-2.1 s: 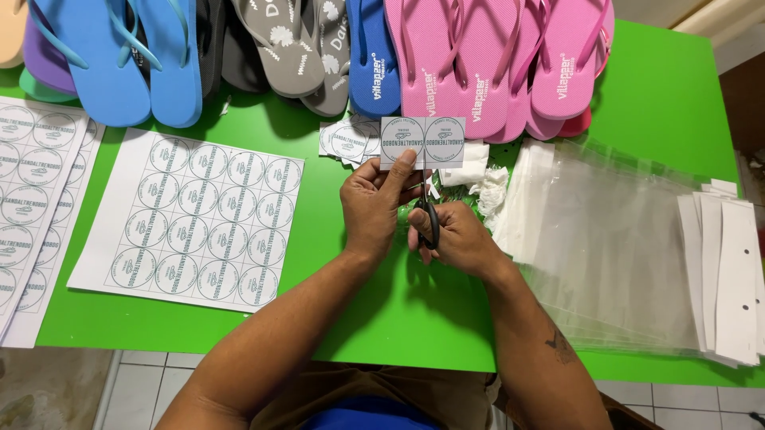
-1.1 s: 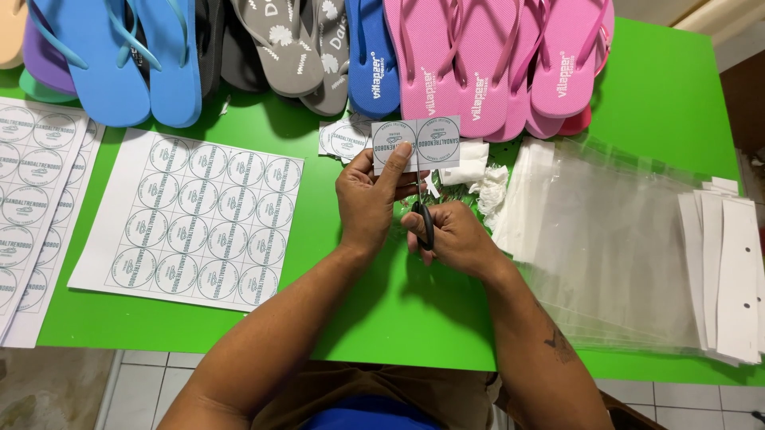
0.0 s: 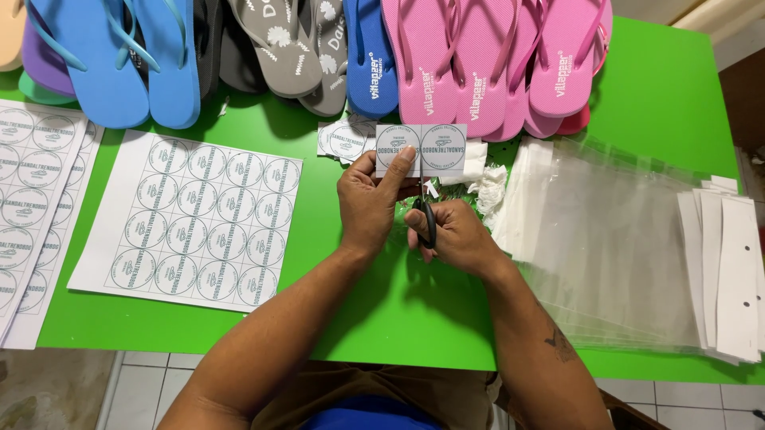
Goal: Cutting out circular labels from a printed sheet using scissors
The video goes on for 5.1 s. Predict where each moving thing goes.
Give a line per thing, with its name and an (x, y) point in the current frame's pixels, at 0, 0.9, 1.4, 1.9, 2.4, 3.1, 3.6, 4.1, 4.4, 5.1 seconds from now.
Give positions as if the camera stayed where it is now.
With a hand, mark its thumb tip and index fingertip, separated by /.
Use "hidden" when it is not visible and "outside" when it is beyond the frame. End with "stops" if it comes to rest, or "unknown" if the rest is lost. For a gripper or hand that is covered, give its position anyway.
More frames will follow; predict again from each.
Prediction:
black-handled scissors: (424, 210) (428, 207) (424, 210) (430, 206) (429, 206) (432, 205) (431, 204) (428, 205) (419, 215) (530, 170)
square paper label with round logo: (398, 150) (401, 152) (395, 158) (401, 163) (400, 163) (404, 170) (403, 170) (400, 172) (368, 159) (401, 176)
square paper label with round logo: (443, 149) (447, 152) (441, 153) (448, 162) (447, 161) (450, 169) (449, 169) (444, 170) (409, 144) (468, 149)
left hand: (414, 145)/(408, 159) (421, 148)/(415, 160) (413, 145)/(408, 156) (422, 150)/(412, 159) (417, 150)/(410, 158) (420, 154)/(411, 164) (420, 154)/(410, 163) (423, 159)/(405, 157) (390, 143)/(368, 134) (416, 162)/(418, 162)
right hand: (403, 208)/(409, 245) (406, 206)/(411, 244) (401, 211)/(409, 246) (409, 205)/(412, 243) (406, 207)/(411, 244) (410, 204)/(413, 242) (407, 205)/(413, 243) (404, 209)/(417, 247) (398, 226)/(415, 257) (481, 160)/(511, 156)

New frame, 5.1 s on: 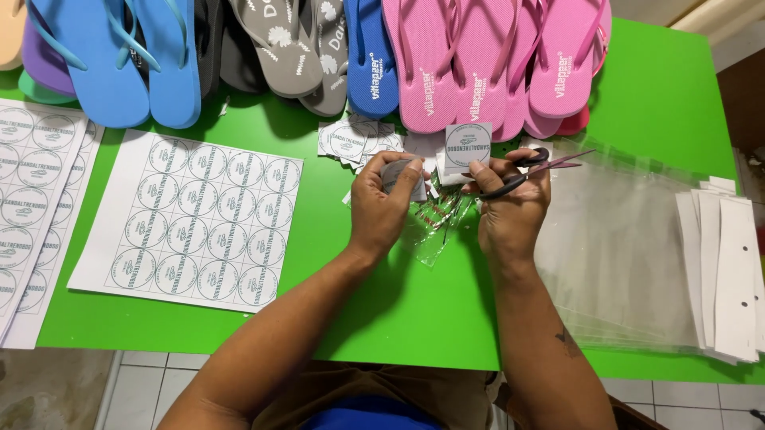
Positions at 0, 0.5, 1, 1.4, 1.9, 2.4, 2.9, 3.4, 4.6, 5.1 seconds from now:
black-handled scissors: (530, 171) (535, 171) (525, 172) (516, 173) (443, 192) (432, 209) stops
square paper label with round logo: (402, 177) (439, 219) (411, 237) stops
square paper label with round logo: (467, 149) (460, 164) (446, 169) (431, 160) (402, 133) (413, 142) stops
left hand: (416, 163)/(418, 163) (467, 225)/(453, 203) (445, 180)/(431, 187) (448, 169)/(438, 175) (410, 142)/(404, 151) (417, 151)/(411, 163) stops
right hand: (480, 161)/(511, 156) (483, 156)/(515, 153) (471, 161)/(500, 158) (459, 166)/(489, 159) (432, 192)/(414, 223) (418, 206)/(412, 245) (414, 206)/(417, 246) (416, 205)/(412, 245) (411, 204)/(419, 247) (408, 205)/(422, 248)

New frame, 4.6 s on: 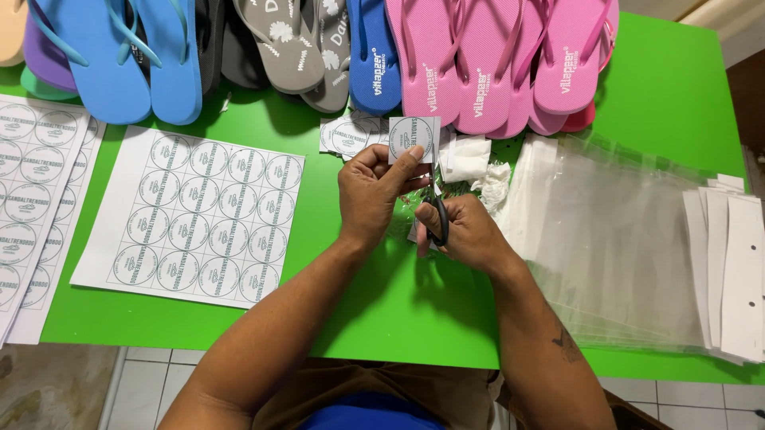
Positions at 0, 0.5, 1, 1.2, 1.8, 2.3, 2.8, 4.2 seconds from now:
square paper label with round logo: (414, 140) (412, 140) (405, 145) (407, 148) (406, 148) (405, 150) (408, 153) (409, 159)

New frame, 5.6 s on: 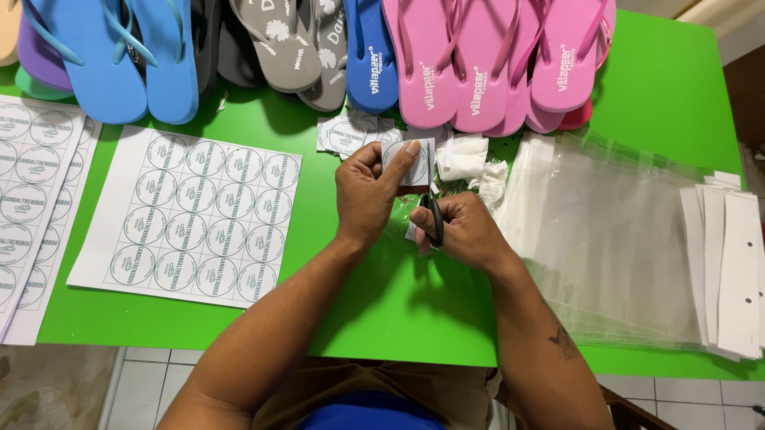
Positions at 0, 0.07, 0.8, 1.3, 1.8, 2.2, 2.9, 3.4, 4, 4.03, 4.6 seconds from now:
black-handled scissors: (433, 205) (433, 205) (433, 204) (432, 202) (434, 203) (434, 203) (487, 168) (512, 164) (514, 164) (513, 164) (502, 169)
square paper label with round logo: (410, 232) (410, 232) (410, 232) (410, 232) (410, 232) (410, 232) (410, 232) (410, 232) (430, 231) (430, 231) (422, 154)
square paper label with round logo: (406, 162) (406, 162) (407, 162) (406, 163) (408, 166) (408, 166) (358, 124) stops
left hand: (415, 146)/(408, 157) (416, 147)/(409, 158) (415, 148)/(409, 157) (416, 147)/(410, 157) (420, 150)/(412, 159) (418, 150)/(411, 159) (354, 118)/(345, 106) (415, 168)/(407, 153) (429, 233)/(426, 204) (430, 229)/(427, 205) (422, 161)/(416, 155)
right hand: (404, 208)/(415, 242) (404, 207)/(416, 242) (406, 207)/(416, 242) (407, 208)/(418, 243) (408, 205)/(418, 240) (409, 205)/(421, 243) (487, 154)/(447, 192) (513, 148)/(464, 180) (516, 145)/(468, 178) (517, 146)/(469, 178) (443, 167)/(477, 157)

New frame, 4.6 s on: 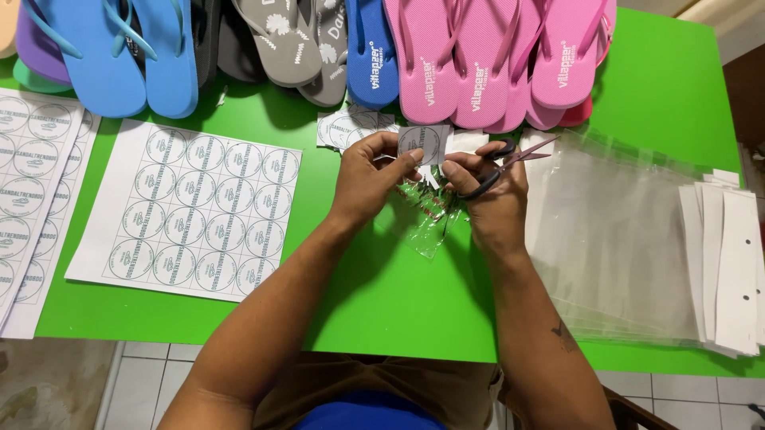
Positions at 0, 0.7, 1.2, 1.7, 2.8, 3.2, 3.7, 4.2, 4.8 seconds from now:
black-handled scissors: (502, 165) (441, 186) (426, 198) stops
square paper label with round logo: (422, 145) (395, 124) (396, 129) (403, 132) (405, 131) (404, 131) (395, 135) stops
left hand: (422, 156)/(416, 150) (406, 131)/(399, 140) (409, 132)/(401, 145) (414, 139)/(402, 152) (412, 138)/(402, 151) (411, 138)/(400, 150) (408, 132)/(401, 141) (410, 139)/(402, 146) (409, 139)/(402, 146)
right hand: (443, 162)/(476, 153) (434, 184)/(414, 210) (413, 198)/(414, 230) (414, 193)/(415, 230) (413, 198)/(415, 235) (410, 197)/(418, 238) (404, 203)/(413, 233) stops

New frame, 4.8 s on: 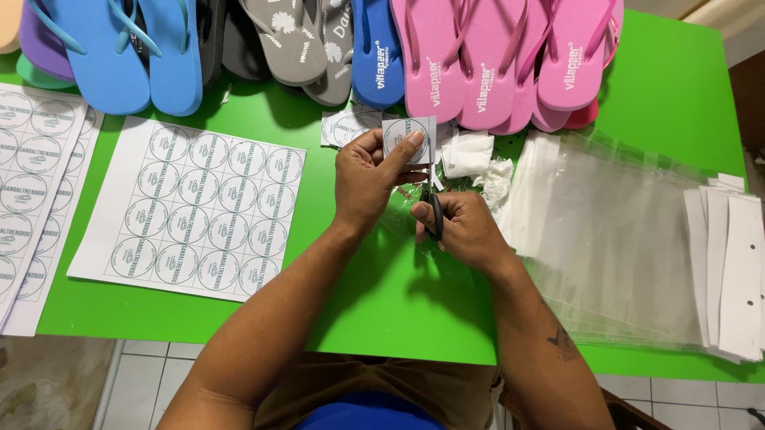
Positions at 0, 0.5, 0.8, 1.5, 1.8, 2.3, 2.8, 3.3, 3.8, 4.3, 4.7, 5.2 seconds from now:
square paper label with round logo: (408, 140) (404, 143) (408, 147) (406, 146) (406, 145) (409, 150) (407, 150) (406, 152) (410, 154) stops

